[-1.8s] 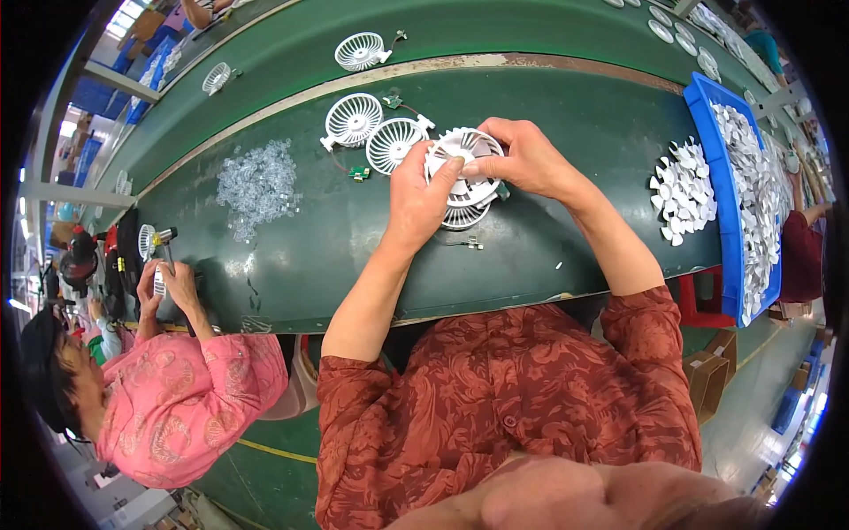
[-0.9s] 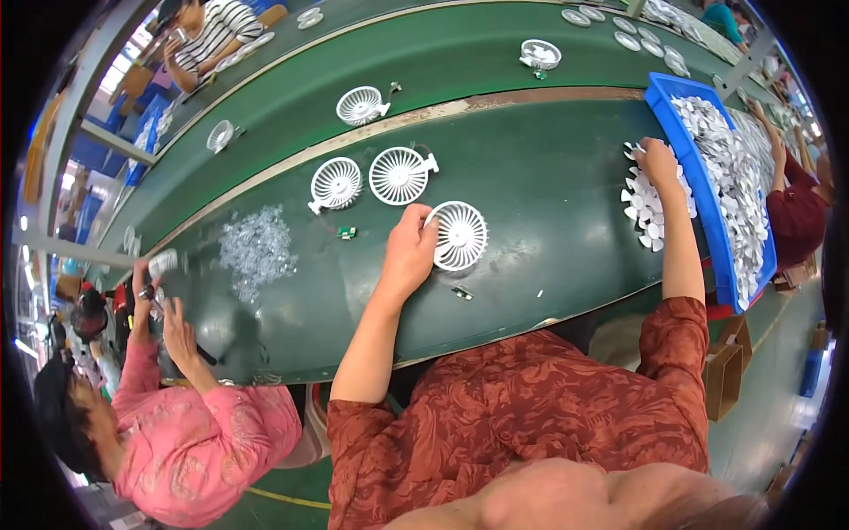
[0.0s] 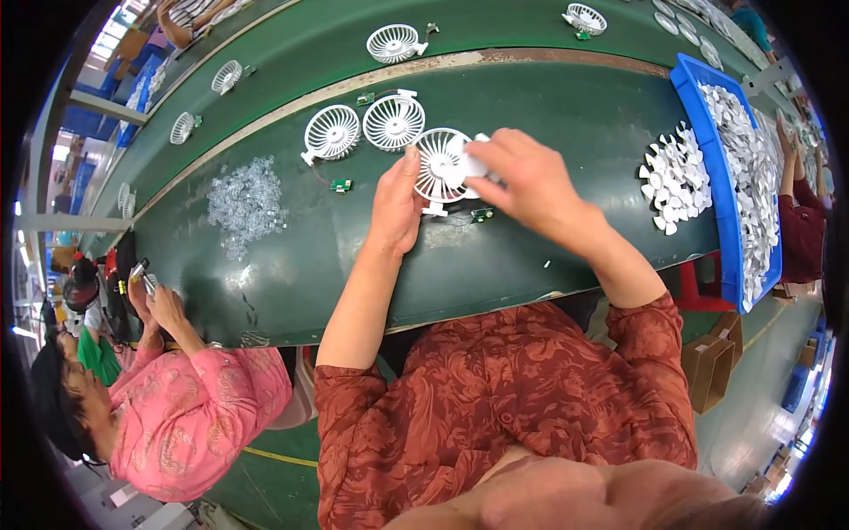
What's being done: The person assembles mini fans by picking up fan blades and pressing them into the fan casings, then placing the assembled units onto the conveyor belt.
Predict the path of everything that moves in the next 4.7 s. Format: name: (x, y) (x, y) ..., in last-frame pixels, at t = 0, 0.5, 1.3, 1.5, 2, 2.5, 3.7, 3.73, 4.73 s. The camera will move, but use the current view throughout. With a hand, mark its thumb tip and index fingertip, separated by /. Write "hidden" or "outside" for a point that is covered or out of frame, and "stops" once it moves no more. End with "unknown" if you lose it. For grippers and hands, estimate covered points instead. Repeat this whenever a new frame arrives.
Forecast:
white round fan casing: (443, 164) (443, 171) (655, 21) stops
white round fan casing: (394, 122) (394, 122) (417, 163) (433, 181) (452, 190) stops
white round fan casing: (393, 42) (393, 42) (393, 42) (419, 26) (437, 128) (449, 148) (421, 152) (421, 153) (410, 158)
white plastic fan blade: (464, 162) (451, 166) (565, 12) (565, 12) (565, 12) (565, 12) hidden hidden hidden
white plastic fan blade: hidden hidden hidden hidden hidden (677, 139) (526, 178) (527, 179) (508, 164)
left hand: (409, 148)/(437, 153) (438, 164)/(437, 155) (422, 161)/(407, 165) (424, 156)/(415, 169) (362, 141)/(386, 135) (394, 158)/(405, 149) (409, 159)/(410, 151) (410, 159)/(410, 150) (396, 148)/(418, 147)
right hand: (479, 182)/(480, 154) (461, 177)/(467, 139) (493, 66)/(492, 58) (464, 57)/(455, 41) (429, 146)/(417, 138) (665, 133)/(679, 133) (513, 179)/(518, 179) (512, 180)/(521, 179) (513, 184)/(514, 156)

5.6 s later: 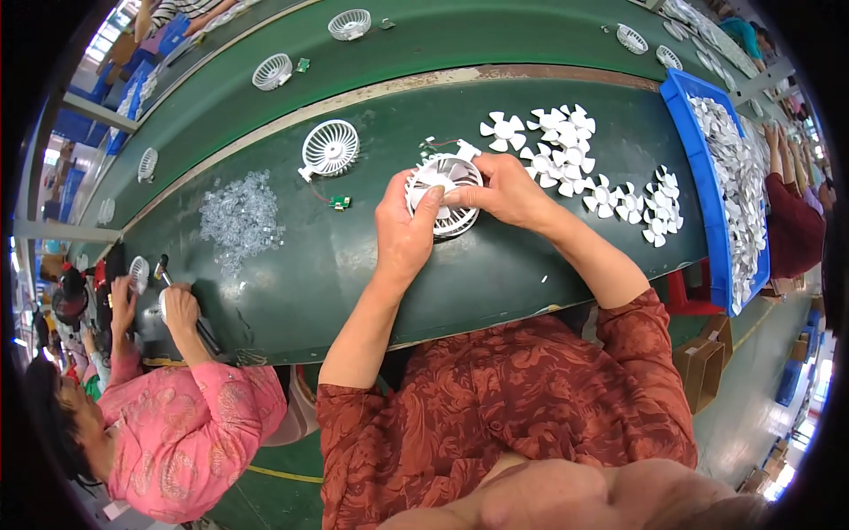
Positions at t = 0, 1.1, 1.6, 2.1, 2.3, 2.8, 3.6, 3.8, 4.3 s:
white round fan casing: (454, 221) (424, 175) (437, 179) (456, 125) (495, 55) (535, 41) stops
white round fan casing: (443, 189) (517, 24) stops
white round fan casing: (349, 24) (349, 24) (349, 24) (349, 24) (349, 24) outside (394, 131) (433, 165) (488, 190)
white plastic fan blade: (443, 185) (517, 22) stops
white plastic fan blade: (503, 131) (441, 168) (436, 175) (455, 122) (495, 54) (535, 39) stops
left hand: (436, 189)/(427, 174) (394, 163)/(420, 164) (431, 184)/(420, 167) (427, 181)/(407, 163) (429, 179)/(418, 168) (432, 185)/(425, 176) (408, 176)/(402, 162) (417, 176)/(410, 165) (431, 170)/(413, 160)
right hand: (449, 198)/(459, 184) (459, 184)/(455, 158) (449, 181)/(438, 137) (462, 128)/(459, 102) (492, 43)/(489, 25) (415, 25)/(402, 18) (425, 177)/(401, 157) (468, 201)/(451, 177) (531, 124)/(537, 111)

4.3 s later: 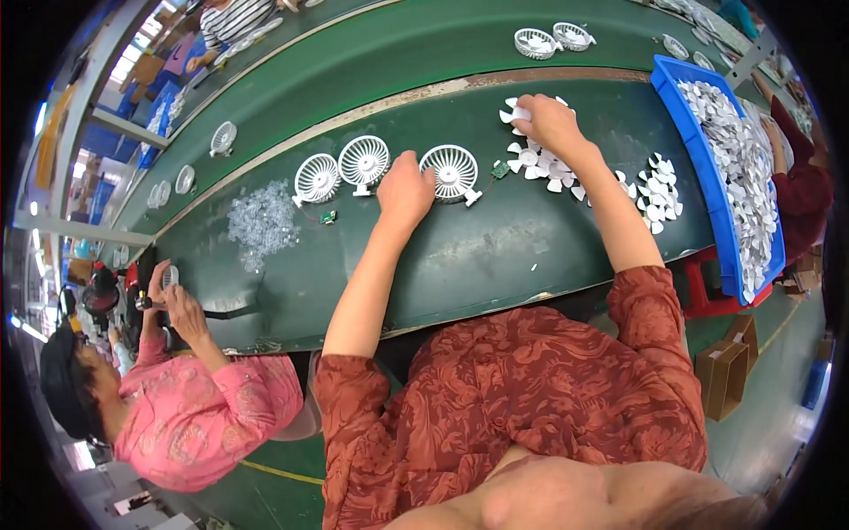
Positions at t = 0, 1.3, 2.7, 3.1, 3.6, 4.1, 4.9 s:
white round fan casing: (317, 178) (317, 178) (317, 178) (317, 178) (317, 178) (317, 178) (416, 201)
white round fan casing: (448, 174) (413, 187) (532, 45) stops
white round fan casing: (363, 160) (363, 160) (419, 184) (420, 180) (438, 195) (544, 29) (544, 29)
white plastic fan blade: (519, 115) (433, 190) (533, 44) stops
white plastic fan blade: hidden hidden (432, 183) (426, 181) (439, 190) (544, 28) (544, 28)
left hand: (428, 173)/(413, 165) (437, 192)/(431, 182) (399, 172)/(413, 177) (418, 178)/(422, 174) (435, 192)/(427, 184) (370, 183)/(348, 170) (399, 192)/(395, 193)
right hand: (520, 124)/(525, 111) (451, 202)/(461, 183) (449, 199)/(444, 176) (434, 198)/(427, 177) (444, 198)/(456, 183) (505, 137)/(504, 113) (495, 162)/(489, 146)

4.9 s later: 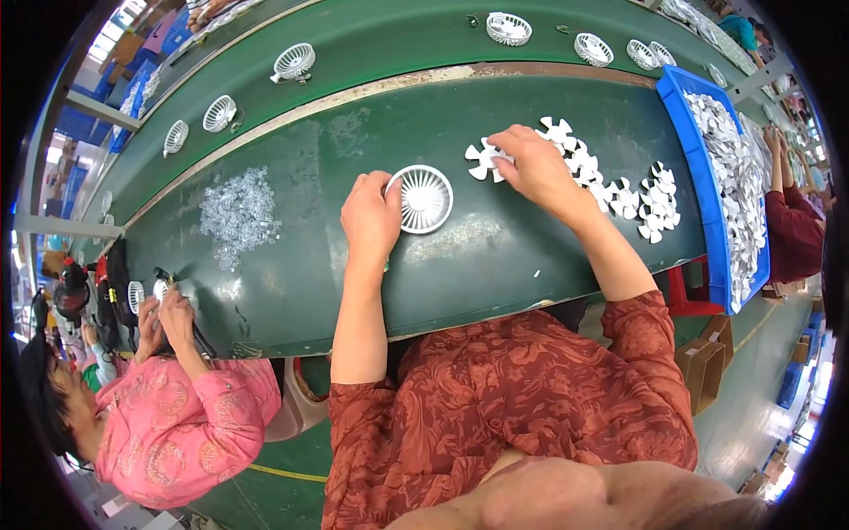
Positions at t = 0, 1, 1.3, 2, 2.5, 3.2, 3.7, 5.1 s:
white round fan casing: (419, 199) (415, 179) (432, 186) (634, 43) stops
white round fan casing: (293, 61) (293, 61) (293, 61) (293, 61) (293, 61) (394, 27) (397, 140) (443, 175)
white round fan casing: (219, 113) (219, 113) (219, 113) (219, 113) (219, 113) (349, 39) (330, 150) (334, 184)
white plastic fan blade: (487, 159) (416, 176) (431, 182) (635, 42) stops
white plastic fan blade: hidden hidden hidden (547, 132) (450, 185) (445, 197) (444, 184) (447, 165)
left hand: (395, 185)/(389, 186) (416, 174)/(416, 166) (427, 181)/(422, 174) (428, 179)/(427, 172) (428, 164)/(416, 140) (376, 55)/(380, 46) (366, 184)/(371, 159) (440, 170)/(443, 165)
right hand: (501, 159)/(496, 142) (439, 182)/(431, 150) (442, 188)/(452, 176) (558, 143)/(552, 127) (464, 199)/(456, 173) (459, 202)/(453, 176) (458, 194)/(453, 170) (452, 194)/(450, 171)

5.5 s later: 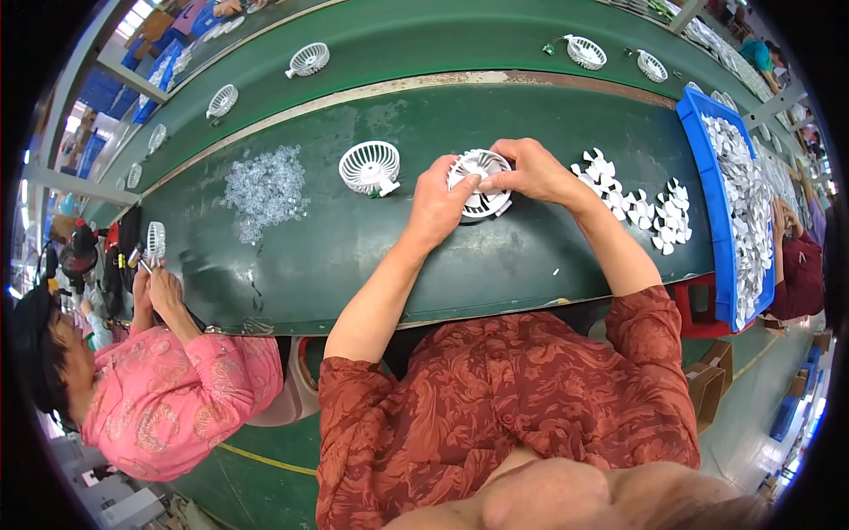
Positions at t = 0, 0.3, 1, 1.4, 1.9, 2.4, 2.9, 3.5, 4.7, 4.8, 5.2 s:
white round fan casing: (479, 183) (481, 117) (632, 41) stops
white round fan casing: (369, 167) (369, 167) (432, 160) (449, 172) (449, 172) (449, 172) (449, 172) (445, 155) (476, 170) (484, 174) (505, 109)
white plastic fan blade: (478, 178) (466, 118) (573, 37) stops
white plastic fan blade: hidden hidden (574, 172) (545, 182) (462, 184) hidden hidden hidden hidden hidden hidden
white plastic fan blade: hidden hidden hidden hidden (554, 163) (541, 162) (549, 178) (540, 201) (478, 166) (483, 171) (503, 108)
left hand: (475, 179)/(468, 165) (439, 157)/(423, 137) (404, 152)/(403, 152) (431, 159)/(419, 149) (459, 189)/(456, 174) unknown
right hand: (487, 185)/(494, 169) (489, 123)/(495, 125) (576, 181)/(574, 168) (556, 175)/(546, 174) (543, 182)/(543, 159) (533, 181)/(536, 160) (558, 162)/(558, 156) (542, 208)/(543, 193) (493, 176)/(488, 141) (493, 185)/(494, 155) (518, 113)/(522, 98)

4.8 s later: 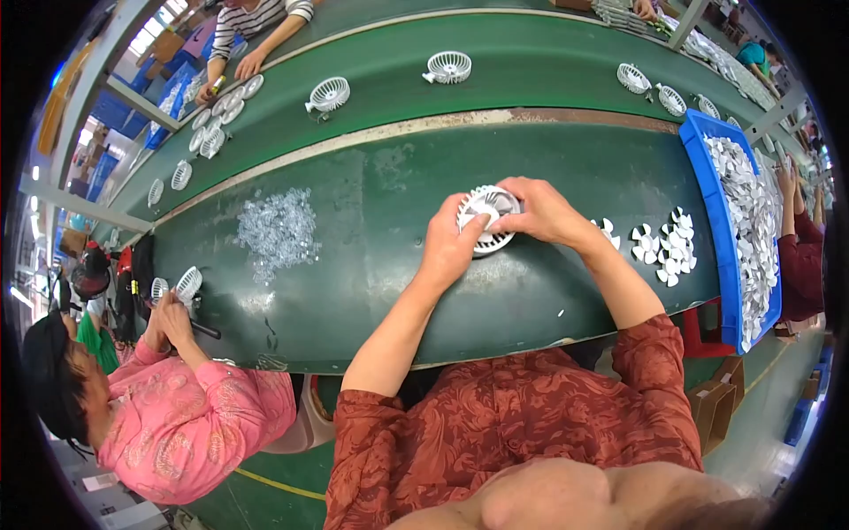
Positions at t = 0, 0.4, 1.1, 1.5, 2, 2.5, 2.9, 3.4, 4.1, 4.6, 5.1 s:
white round fan casing: (488, 217) (508, 147) (585, 64) stops
white round fan casing: (448, 66) (448, 66) (458, 56) (443, 186) (490, 245) (470, 212) (489, 210) (488, 216) (509, 221) (499, 221) (487, 209)
white plastic fan blade: (487, 213) (506, 146) (579, 60) (579, 60) (579, 60) (579, 60) hidden hidden hidden hidden hidden
white plastic fan blade: (605, 236) (605, 236) (605, 236) (605, 236) (605, 236) (605, 236) (568, 220) (574, 196) (561, 200) (486, 211) (481, 215)
left hand: (483, 216)/(475, 202) (454, 197)/(442, 184) (453, 200)/(446, 191) (434, 175)/(454, 172) (467, 200)/(466, 195) (447, 192)/(448, 183) (455, 195)/(458, 189) (458, 198)/(461, 192) (466, 199)/(476, 201) (482, 209)/(481, 200) (478, 210)/(476, 204)
right hand: (498, 226)/(498, 196) (521, 151)/(525, 134) (487, 77)/(485, 81) (475, 163)/(472, 153) (503, 204)/(499, 181) (579, 239)/(582, 209) (579, 237)/(577, 219) (576, 206)/(581, 195) (559, 213)/(564, 192) (492, 228)/(491, 201) (492, 231)/(491, 206)

